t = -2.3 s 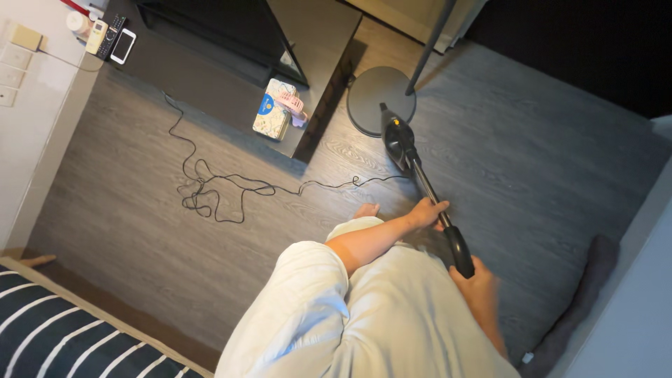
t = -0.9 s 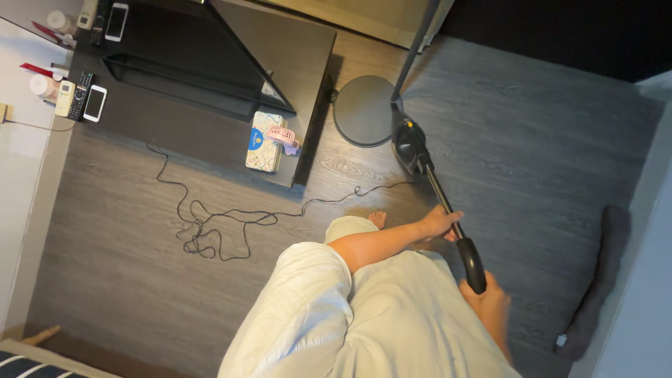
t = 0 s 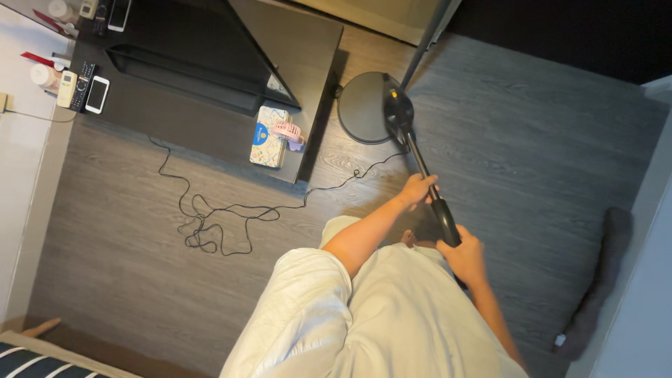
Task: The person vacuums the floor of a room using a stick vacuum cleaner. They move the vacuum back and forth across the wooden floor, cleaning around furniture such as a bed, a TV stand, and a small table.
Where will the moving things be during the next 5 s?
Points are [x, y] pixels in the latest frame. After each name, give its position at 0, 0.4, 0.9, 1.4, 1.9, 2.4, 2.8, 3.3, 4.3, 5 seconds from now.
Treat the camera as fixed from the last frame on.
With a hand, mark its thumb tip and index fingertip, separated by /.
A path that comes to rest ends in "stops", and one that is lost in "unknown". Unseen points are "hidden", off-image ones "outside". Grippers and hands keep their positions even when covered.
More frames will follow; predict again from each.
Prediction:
black stick vacuum cleaner: [411, 142] [388, 151] [382, 159] [359, 158] [361, 170] [371, 177] [410, 200] [437, 197] [480, 108] [508, 18]
left hand: [436, 174]/[434, 185] [424, 188]/[423, 193] [425, 190]/[428, 202] [388, 176]/[388, 182] [398, 200]/[400, 209] [402, 203]/[395, 207] [439, 234]/[439, 240] [459, 231]/[459, 239] [500, 138]/[492, 131] [541, 54]/[533, 28]
right hand: [439, 242]/[446, 232] [440, 256]/[445, 246] [453, 260]/[460, 242] [414, 235]/[421, 215] [413, 257]/[424, 247] [434, 267]/[437, 252] [468, 316]/[480, 308] [479, 312]/[492, 312] [548, 196]/[549, 180] [618, 50]/[603, 38]

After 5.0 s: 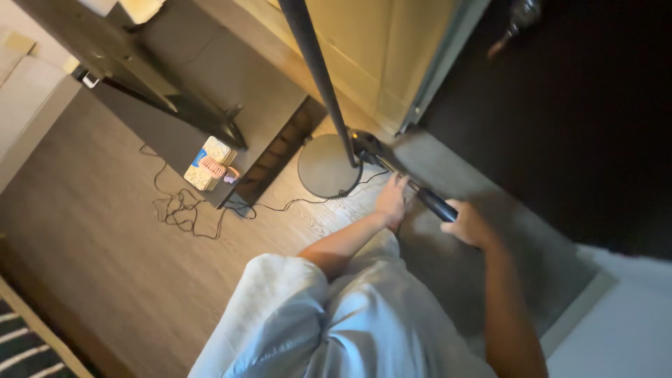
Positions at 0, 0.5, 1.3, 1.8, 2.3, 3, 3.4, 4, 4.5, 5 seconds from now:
black stick vacuum cleaner: [382, 161] [376, 127] [431, 119] [494, 147] [512, 136] [503, 127] [488, 97] [442, 52] [375, 41] [366, 25]
beige curtain: [373, 53] [373, 53] [373, 53] [373, 53] [373, 53] [361, 47] [345, 41] [321, 14] outside outside
left hand: [409, 197]/[408, 174] [413, 149]/[404, 134] [474, 155]/[472, 152] [482, 155]/[474, 157] [463, 139]/[441, 119] [398, 112]/[392, 110] [393, 120]/[389, 120] [389, 130]/[386, 130] [386, 113]/[373, 111] [362, 72]/[346, 74]
right hand: [441, 228]/[440, 211] [448, 165]/[452, 153] [497, 181]/[503, 175] [599, 220]/[600, 220] [629, 251]/[635, 249] [620, 231]/[623, 226] [581, 177]/[583, 174] [497, 112]/[501, 111] [405, 78]/[415, 76] [389, 63]/[396, 64]

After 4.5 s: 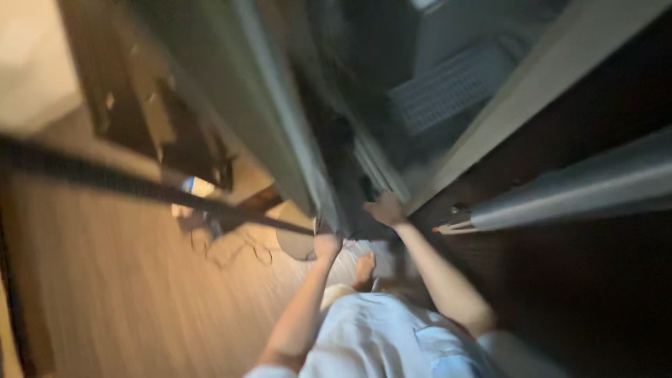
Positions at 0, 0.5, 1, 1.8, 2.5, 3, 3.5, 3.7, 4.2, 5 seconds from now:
black stick vacuum cleaner: [352, 163] [344, 150] [348, 153] [357, 173] [389, 216] [414, 262] [424, 286] [426, 298] [380, 274] [337, 180]
beige curtain: [247, 105] [283, 67] [198, 73] [235, 88] [275, 103] [438, 82] stops
left hand: [341, 226]/[331, 218] [333, 182]/[322, 176] [312, 181]/[298, 167] [303, 182]/[311, 183] [339, 204]/[338, 203] [400, 249]/[390, 246] [448, 326]/[450, 334] [453, 334]/[457, 342] [414, 286]/[417, 293] [360, 224]/[377, 238]
right hand: [366, 205]/[377, 205] [352, 189]/[360, 191] [353, 189]/[358, 191] [367, 218]/[376, 219] [407, 307]/[415, 302] outside outside outside [425, 377]/[436, 371] [351, 225]/[362, 225]

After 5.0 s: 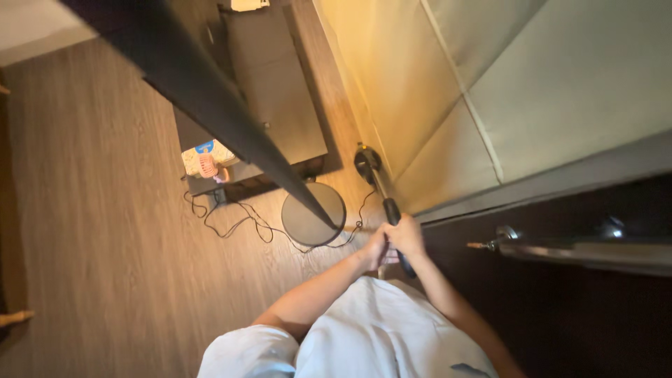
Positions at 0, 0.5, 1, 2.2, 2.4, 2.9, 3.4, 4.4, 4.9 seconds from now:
black stick vacuum cleaner: [376, 176] [365, 136] [364, 102] [339, 77] [339, 83] [327, 41] [325, 36] [347, 62] [338, 60]
left hand: [389, 223]/[403, 240] [389, 211]/[396, 213] [397, 172]/[399, 172] [360, 148]/[355, 149] [358, 157]/[352, 160] [335, 139]/[332, 145] [336, 143]/[340, 149] [387, 87]/[396, 97] [378, 100]/[378, 107]
right hand: [385, 224]/[395, 226] [374, 180]/[385, 178] [377, 141]/[386, 140] [355, 127]/[363, 122] [358, 143]/[365, 137] [351, 91]/[355, 85] [361, 84]/[364, 73] [401, 86]/[404, 82] [384, 99]/[382, 93]

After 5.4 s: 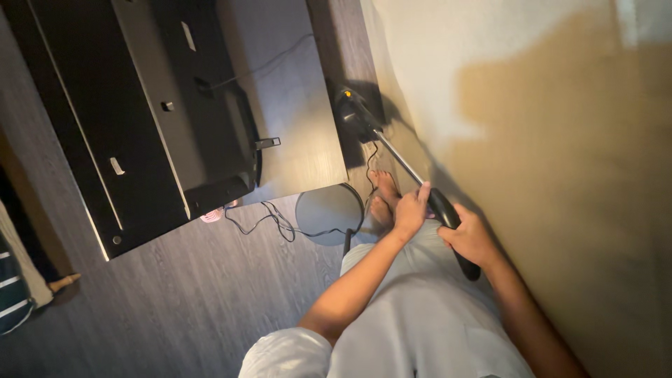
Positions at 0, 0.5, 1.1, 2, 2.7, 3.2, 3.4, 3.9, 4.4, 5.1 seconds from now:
black stick vacuum cleaner: [377, 132] [375, 128] [383, 144] [397, 133] [396, 172] [368, 107] [359, 80] [332, 11] outside outside
left hand: [427, 183]/[427, 199] [422, 179]/[424, 193] [435, 194]/[437, 202] [460, 201]/[450, 200] [480, 232]/[465, 225] [434, 161]/[427, 164] [417, 135]/[409, 137] [385, 78]/[379, 79] [393, 38]/[381, 40] [412, 26]/[394, 35]
right hand: [441, 231]/[435, 213] [436, 225]/[434, 211] [442, 233]/[449, 221] [440, 228]/[453, 209] [472, 266]/[480, 245] [424, 189]/[430, 177] [402, 159]/[416, 139] [372, 100]/[386, 81] [384, 70]/[386, 58] [394, 65]/[407, 49]

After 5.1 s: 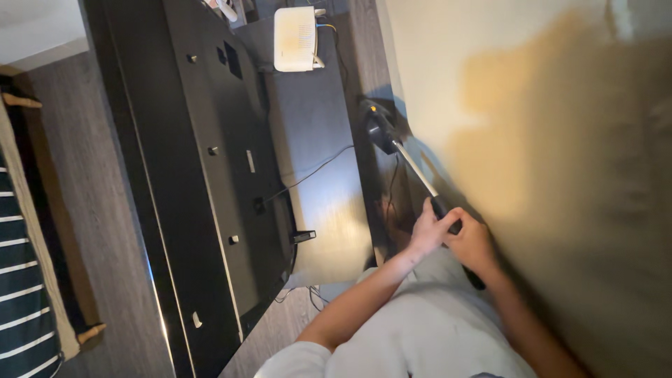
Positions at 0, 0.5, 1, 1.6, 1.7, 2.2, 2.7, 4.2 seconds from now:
black stick vacuum cleaner: [396, 145] [378, 118] [385, 135] [397, 136] [391, 128] [389, 154] [395, 192] [358, 50]
left hand: [459, 209]/[439, 199] [428, 177]/[419, 173] [435, 199]/[418, 191] [448, 198]/[431, 186] [434, 184]/[421, 178] [443, 213]/[428, 206] [458, 251]/[445, 247] [360, 136]/[376, 143]
right hand: [440, 231]/[452, 217] [416, 197]/[423, 182] [422, 218]/[434, 200] [431, 214]/[436, 207] [420, 204]/[423, 194] [428, 228]/[440, 214] [439, 272]/[448, 263] [363, 135]/[376, 128]

